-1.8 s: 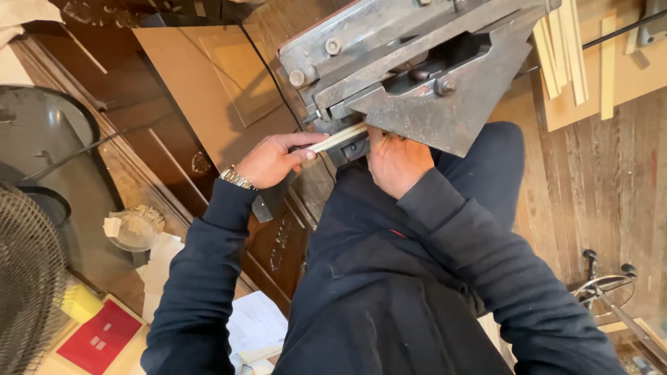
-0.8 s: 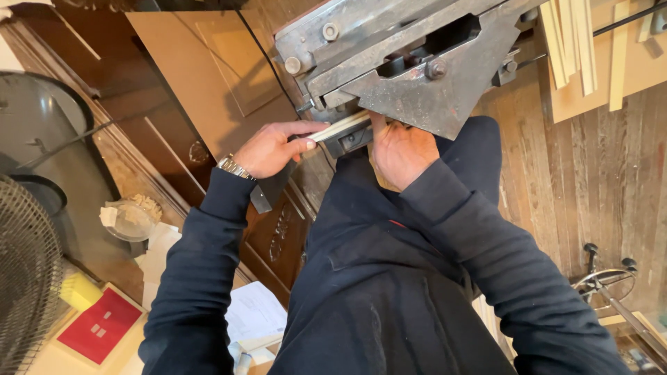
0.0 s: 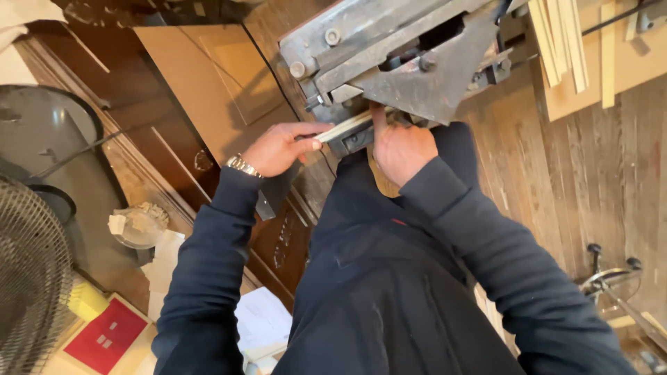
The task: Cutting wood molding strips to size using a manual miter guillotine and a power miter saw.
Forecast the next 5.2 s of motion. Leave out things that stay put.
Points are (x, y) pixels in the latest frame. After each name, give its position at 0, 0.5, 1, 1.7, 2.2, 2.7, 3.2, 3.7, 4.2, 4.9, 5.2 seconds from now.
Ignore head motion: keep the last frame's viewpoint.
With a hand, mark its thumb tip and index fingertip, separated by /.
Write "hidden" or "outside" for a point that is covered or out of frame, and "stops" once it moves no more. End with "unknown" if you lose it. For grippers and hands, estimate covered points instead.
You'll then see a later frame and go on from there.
pale wood molding strip: (345, 128) (225, 175) (230, 210) (268, 224) (305, 215) (261, 183) (255, 173) (264, 173) (447, 213) (562, 149) (551, 161)
pale wood molding strip: (344, 125) (221, 173) (221, 213) (263, 229) (306, 218) (260, 188) (253, 180) (262, 180) (458, 227) outside outside
left hand: (318, 143)/(331, 127) (214, 193)/(229, 166) (222, 232)/(227, 207) (272, 252)/(257, 235) (300, 243)/(314, 222) (265, 202)/(272, 184) (242, 190)/(250, 170) (261, 208)/(274, 179) (403, 255)/(426, 230) (534, 206)/(546, 170) (532, 213)/(538, 179)
right hand: (386, 138)/(384, 98) (384, 147)/(381, 111) (393, 138)/(388, 124) (378, 156)/(389, 151) (372, 169)/(362, 147) (367, 156)/(378, 142) (368, 155)/(377, 144) (377, 157)/(371, 152) (437, 268)/(423, 237) (665, 55)/outside (589, 22)/(602, 28)

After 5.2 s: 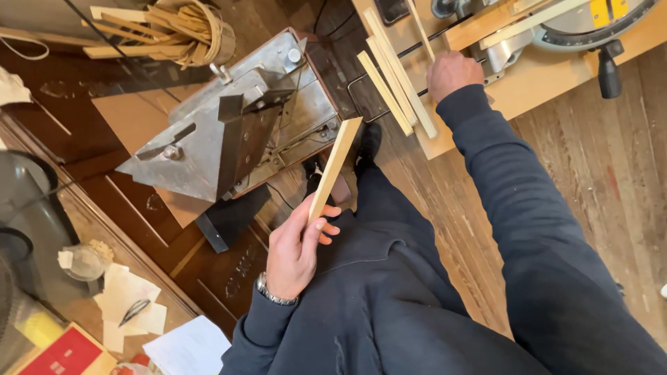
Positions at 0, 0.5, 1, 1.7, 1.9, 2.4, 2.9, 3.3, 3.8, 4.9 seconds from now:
pale wood molding strip: (330, 177) (331, 169) (339, 145) (354, 191) (329, 209) (305, 232) (283, 232) (281, 231) (276, 229) (259, 244)
pale wood molding strip: (423, 40) (438, 69) stops
pale wood molding strip: (401, 73) (401, 59) (448, 100) (353, 184) (325, 208) (301, 233) (280, 233) (276, 232) (271, 229) (256, 240)
left hand: (319, 218)/(323, 191) (321, 214)/(325, 187) (339, 171)/(348, 151) (332, 207)/(342, 198) (330, 217)/(334, 210) (279, 241)/(276, 229) (234, 224)/(210, 200) (234, 220)/(227, 207) (234, 219)/(227, 208) (246, 249)/(243, 248)
right hand: (431, 68)/(444, 71) (416, 87)/(420, 80) (436, 126)/(422, 123) (424, 128)/(437, 118) (348, 209)/(351, 178) (323, 244)/(336, 235) (307, 238)/(317, 229) (306, 243)/(322, 237) (304, 248)/(321, 233) (304, 261)/(307, 243)

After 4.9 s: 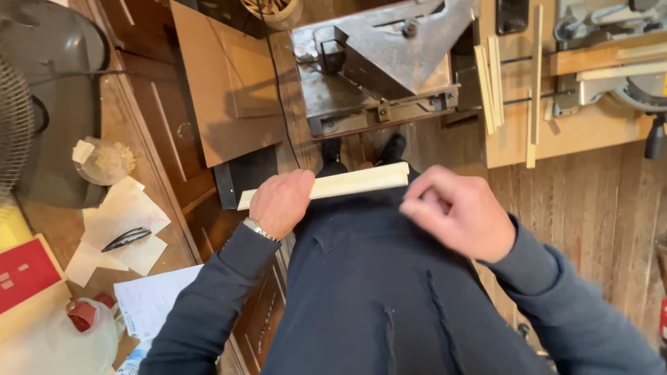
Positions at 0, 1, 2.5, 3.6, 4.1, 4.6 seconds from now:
pale wood molding strip: (323, 189) (299, 180) (286, 127) (301, 120) stops
pale wood molding strip: (324, 182) (300, 171) (286, 122) (301, 116) stops
left hand: (307, 190)/(305, 188) (285, 171)/(282, 177) (272, 128)/(270, 129) (289, 132)/(279, 126) stops
right hand: (405, 204)/(411, 187) (415, 177)/(412, 174) (326, 141)/(336, 92) (314, 137)/(341, 99) stops

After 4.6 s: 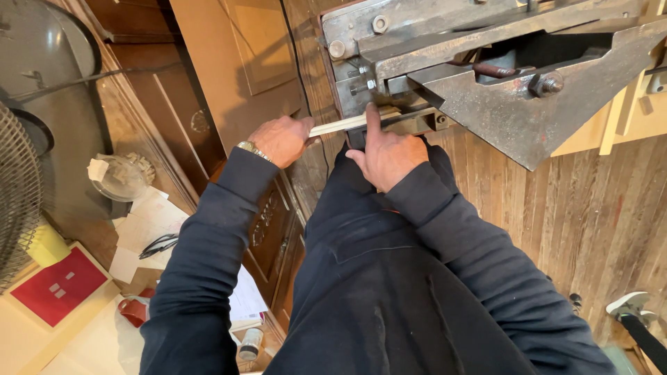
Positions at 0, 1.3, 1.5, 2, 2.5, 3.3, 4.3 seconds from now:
pale wood molding strip: (331, 129) (316, 136) (311, 144) (322, 131) (320, 125) (367, 128) (367, 129)
pale wood molding strip: (331, 125) (315, 133) (310, 141) (321, 129) (318, 123) (367, 125) (367, 126)
left hand: (318, 139)/(304, 132) (263, 152)/(256, 119) (213, 168)/(207, 132) (249, 150)/(240, 143) (248, 141)/(241, 133) (350, 134)/(364, 123) (349, 136)/(368, 123)
right hand: (351, 155)/(377, 105) (359, 156)/(378, 106) (361, 162)/(377, 113) (361, 157)/(378, 116) (362, 152)/(378, 111) (365, 159)/(381, 113) (365, 160)/(382, 113)

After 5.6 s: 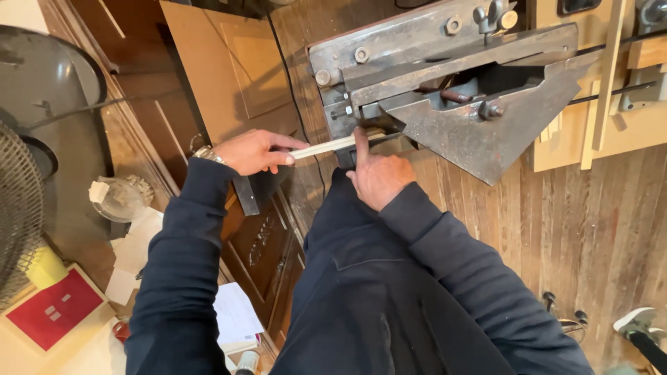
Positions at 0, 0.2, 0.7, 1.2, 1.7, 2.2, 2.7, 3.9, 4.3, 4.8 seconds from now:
pale wood molding strip: (336, 146) (343, 142) (343, 141) (342, 137) (341, 139) (343, 141) (344, 140) (342, 137) (214, 169) (236, 204)
pale wood molding strip: (336, 143) (343, 139) (343, 137) (341, 133) (340, 135) (342, 137) (344, 136) (341, 134) (217, 169) (240, 203)
left hand: (290, 160)/(307, 146) (304, 154)/(320, 142) (305, 151)/(322, 139) (305, 148)/(322, 136) (304, 149)/(320, 136) (305, 152)/(320, 137) (305, 152)/(321, 137) (304, 151)/(320, 140) (200, 196)/(217, 177) (234, 233)/(254, 227)
right hand: (351, 176)/(365, 127) (363, 171)/(380, 123) (361, 165)/(377, 119) (362, 156)/(378, 117) (363, 164)/(378, 117) (363, 161)/(381, 117) (366, 162)/(382, 121) (366, 159)/(380, 123) (378, 157)/(381, 120) (379, 138)/(373, 116)

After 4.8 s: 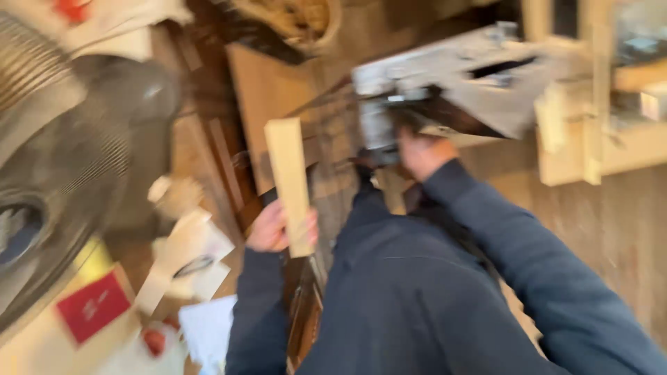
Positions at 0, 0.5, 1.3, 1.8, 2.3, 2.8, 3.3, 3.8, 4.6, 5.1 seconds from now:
pale wood molding strip: (291, 187) (496, 209) (546, 136) (547, 144) (527, 161) (490, 213) (650, 219) outside (607, 193) (515, 170)
pale wood molding strip: (609, 93) (609, 93) (609, 93) (609, 93) (605, 72) (599, 208) outside outside (656, 116) (638, 76)
pale wood molding strip: (294, 187) (513, 210) (578, 80) (570, 65) (578, 76) (576, 202) outside outside (615, 110) (604, 77)
left hand: (288, 212)/(303, 211) (479, 255)/(482, 249) (568, 176)/(556, 162) (553, 180)/(543, 172) (523, 197)/(525, 201) (490, 223)/(499, 230) (646, 224)/(645, 241) outside (607, 224)/(602, 221) (522, 198)/(519, 196)
right hand: (412, 146)/(407, 128) (480, 230)/(471, 220) (579, 138)/(589, 142) (580, 113)/(604, 111) (581, 100)/(595, 101) (564, 219)/(566, 214) (661, 257)/(647, 252) outside (619, 140)/(619, 138) (583, 119)/(600, 112)

